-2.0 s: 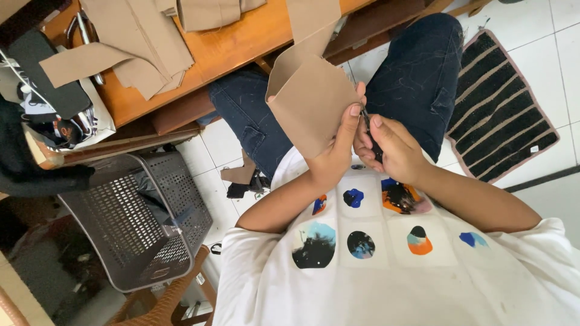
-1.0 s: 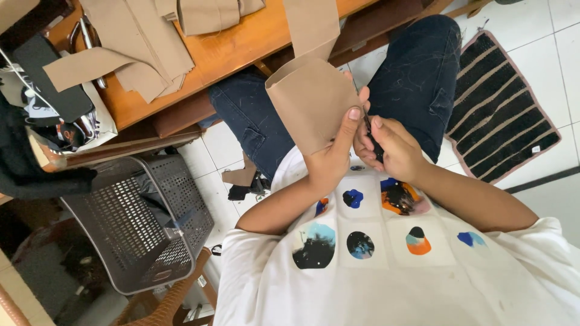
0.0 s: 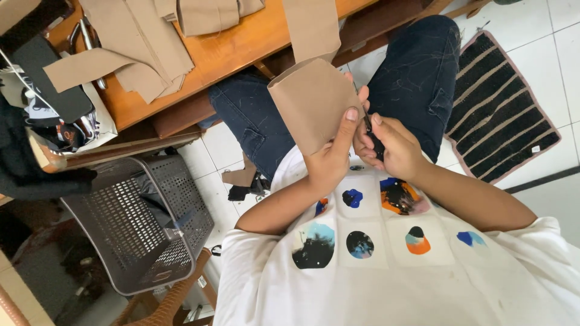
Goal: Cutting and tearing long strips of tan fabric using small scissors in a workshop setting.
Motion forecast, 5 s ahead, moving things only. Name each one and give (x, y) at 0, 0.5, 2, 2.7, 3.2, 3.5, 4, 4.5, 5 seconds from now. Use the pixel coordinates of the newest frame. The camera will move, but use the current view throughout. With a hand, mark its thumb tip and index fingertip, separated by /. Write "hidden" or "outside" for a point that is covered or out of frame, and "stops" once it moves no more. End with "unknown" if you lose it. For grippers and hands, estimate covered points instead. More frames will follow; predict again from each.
left hand: (353, 109)/(345, 84) (353, 109)/(344, 84) (350, 118)/(362, 115) (349, 119)/(361, 117) (348, 117)/(364, 124) (348, 107)/(370, 130) (348, 106)/(370, 127) stops
right hand: (375, 114)/(368, 148) (375, 113)/(367, 148) (377, 109)/(366, 144) (380, 105)/(368, 142) (382, 103)/(370, 140) (382, 102)/(370, 138) (385, 100)/(372, 137) stops

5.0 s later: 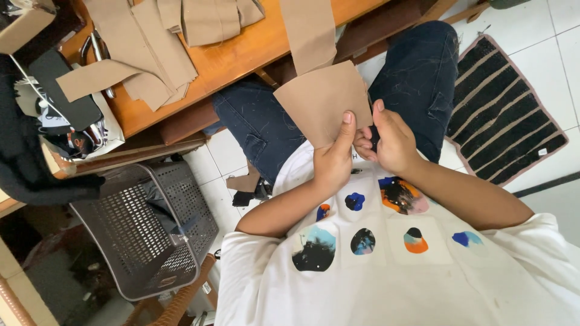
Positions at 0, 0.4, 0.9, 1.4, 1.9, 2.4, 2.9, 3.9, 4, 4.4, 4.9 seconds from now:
long tan fabric strip: (320, 87) (321, 86) (323, 86) (323, 86) (324, 83) (321, 51) (314, 56) (293, 80) (293, 79) (297, 80) (298, 84)
small black scissors: (373, 132) (373, 132) (375, 131) (374, 131) (382, 106) (397, 136) (386, 139) (377, 107) (401, 90) (360, 137) (352, 140)
left hand: (347, 112)/(365, 128) (346, 114)/(365, 130) (348, 114)/(363, 127) (350, 118)/(364, 124) (345, 118)/(349, 101) (336, 173)/(330, 133) (343, 149)/(334, 129) (311, 138)/(312, 131) (307, 138)/(309, 138) (326, 145)/(320, 139) (329, 149)/(322, 136)
right hand: (381, 102)/(371, 138) (380, 99)/(370, 137) (383, 101)/(370, 135) (375, 102)/(366, 128) (369, 107)/(366, 120) (371, 137)/(375, 141) (362, 148)/(367, 153) (356, 106)/(349, 116) (372, 89)/(370, 94) (357, 115)/(343, 132) (351, 122)/(347, 151)

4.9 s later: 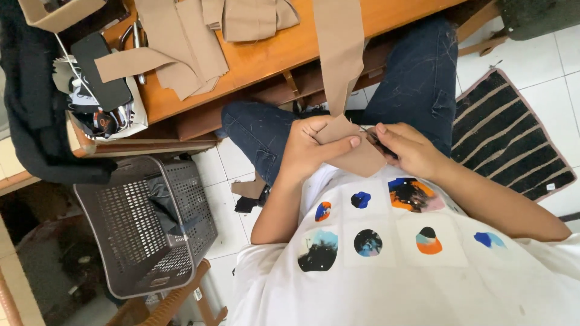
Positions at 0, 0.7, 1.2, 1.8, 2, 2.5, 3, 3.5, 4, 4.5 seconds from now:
small black scissors: (379, 142) (378, 138) (375, 136) (375, 136) (376, 136) (375, 136) (376, 133) (374, 135) (373, 131) (371, 129)
left hand: (363, 142)/(357, 130) (361, 134)/(353, 127) (359, 133)/(350, 126) (362, 132)/(352, 125) (363, 132)/(352, 125) (364, 131)/(354, 126) (366, 134)/(354, 124) (366, 129)/(359, 118) stops
right hand: (380, 124)/(372, 153) (383, 126)/(379, 161) (380, 125)/(379, 161) (380, 127)/(378, 161) (379, 127)/(379, 162) (379, 127)/(382, 162) (380, 124)/(383, 160) (376, 132)/(377, 157) (377, 122)/(389, 160) (377, 123)/(387, 161)

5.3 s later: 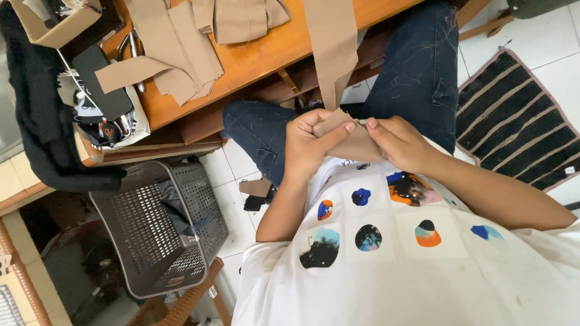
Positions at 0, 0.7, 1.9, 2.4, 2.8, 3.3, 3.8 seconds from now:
left hand: (359, 124)/(349, 115) (358, 124)/(349, 115) (361, 130)/(351, 124) (363, 130)/(353, 123) (365, 133)/(353, 127) (367, 132)/(356, 128) (370, 135)/(360, 129)

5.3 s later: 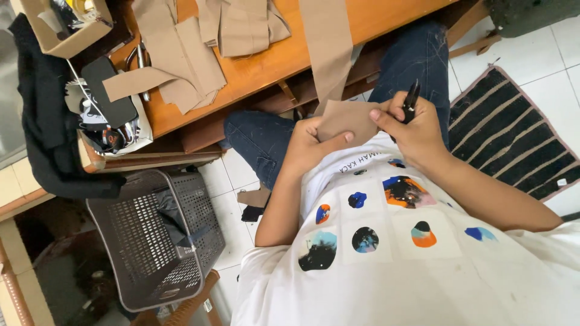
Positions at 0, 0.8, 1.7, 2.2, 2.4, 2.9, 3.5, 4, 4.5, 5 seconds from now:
long tan fabric strip: (331, 74) (332, 68) (332, 69) (331, 70) (331, 70) (341, 75) (343, 44) (340, 41) (337, 52) (319, 49)
small black scissors: (410, 103) (411, 105) (448, 93) (391, 123) (397, 113) (421, 124) (431, 122) (440, 109) (407, 102) (390, 88)
left hand: (352, 139)/(346, 133) (344, 128)/(338, 128) (347, 125)/(340, 124) (355, 135)/(365, 139) (362, 157)/(378, 150) (324, 78)/(341, 81) (276, 28)/(300, 6) (274, 29)/(289, 7) (237, 55)/(242, 62) (102, 98)/(83, 100)
right hand: (370, 111)/(402, 122) (363, 115)/(397, 121) (408, 82)/(428, 104) (393, 94)/(382, 120) (366, 133)/(392, 121) (395, 154)/(425, 140) (485, 84)/(437, 83) (439, 86)/(443, 84) (400, 80)/(401, 74) (377, 67)/(381, 63)

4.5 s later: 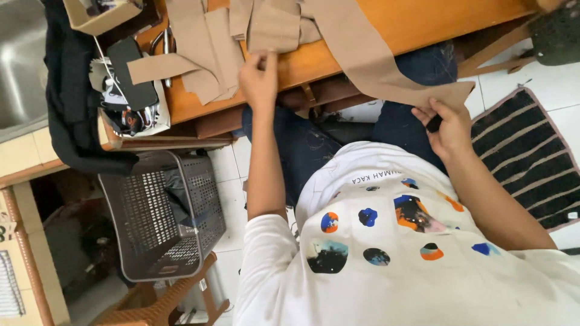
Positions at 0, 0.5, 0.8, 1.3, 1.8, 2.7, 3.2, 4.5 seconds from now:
long tan fabric strip: (370, 62) (350, 55) (357, 53) (359, 61) (367, 58) (359, 58) (365, 57) (372, 59)
small black scissors: (434, 123) (419, 106) (423, 94) (426, 95) (439, 100) (427, 97) (437, 102) (439, 102)
black smartphone: (132, 73) (132, 73) (120, 71) (127, 62) (126, 73) (124, 58) (124, 56) (127, 67)
left hand: (268, 54)/(272, 61) (127, 79)/(108, 78) (136, 76)/(100, 72) (144, 67)/(110, 62) (129, 105)/(113, 89) (147, 69)/(123, 75) (143, 64)/(121, 74) (150, 90)/(123, 84)
right hand: (431, 99)/(432, 94) (409, 82)/(413, 78) (415, 72)/(420, 68) (422, 72)/(428, 77) (436, 75)/(438, 81) (422, 73)/(427, 76) (435, 78)/(439, 80) (436, 79)/(440, 84)

